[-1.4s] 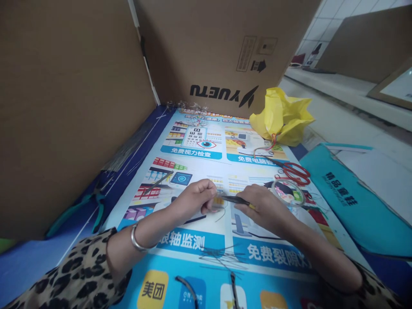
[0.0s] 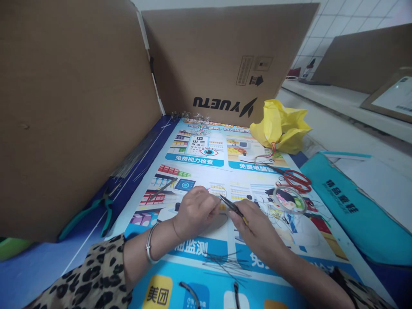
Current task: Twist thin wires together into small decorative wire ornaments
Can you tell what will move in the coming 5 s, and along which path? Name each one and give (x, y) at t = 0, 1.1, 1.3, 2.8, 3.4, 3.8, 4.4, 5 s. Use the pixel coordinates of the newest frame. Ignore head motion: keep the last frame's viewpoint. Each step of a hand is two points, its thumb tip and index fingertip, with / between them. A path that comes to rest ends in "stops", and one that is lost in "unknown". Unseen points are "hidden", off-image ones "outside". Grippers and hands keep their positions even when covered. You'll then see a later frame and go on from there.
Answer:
left hand: (214, 203)/(218, 210) (219, 211)/(222, 214) (220, 212)/(221, 216) (216, 200)/(215, 206) (216, 201)/(215, 207) (220, 205)/(214, 211) (219, 204)/(214, 211) (217, 201)/(218, 204)
right hand: (231, 212)/(232, 216) (231, 217)/(231, 223) (230, 218)/(232, 227) (247, 204)/(239, 193) (246, 204)/(238, 194) stops

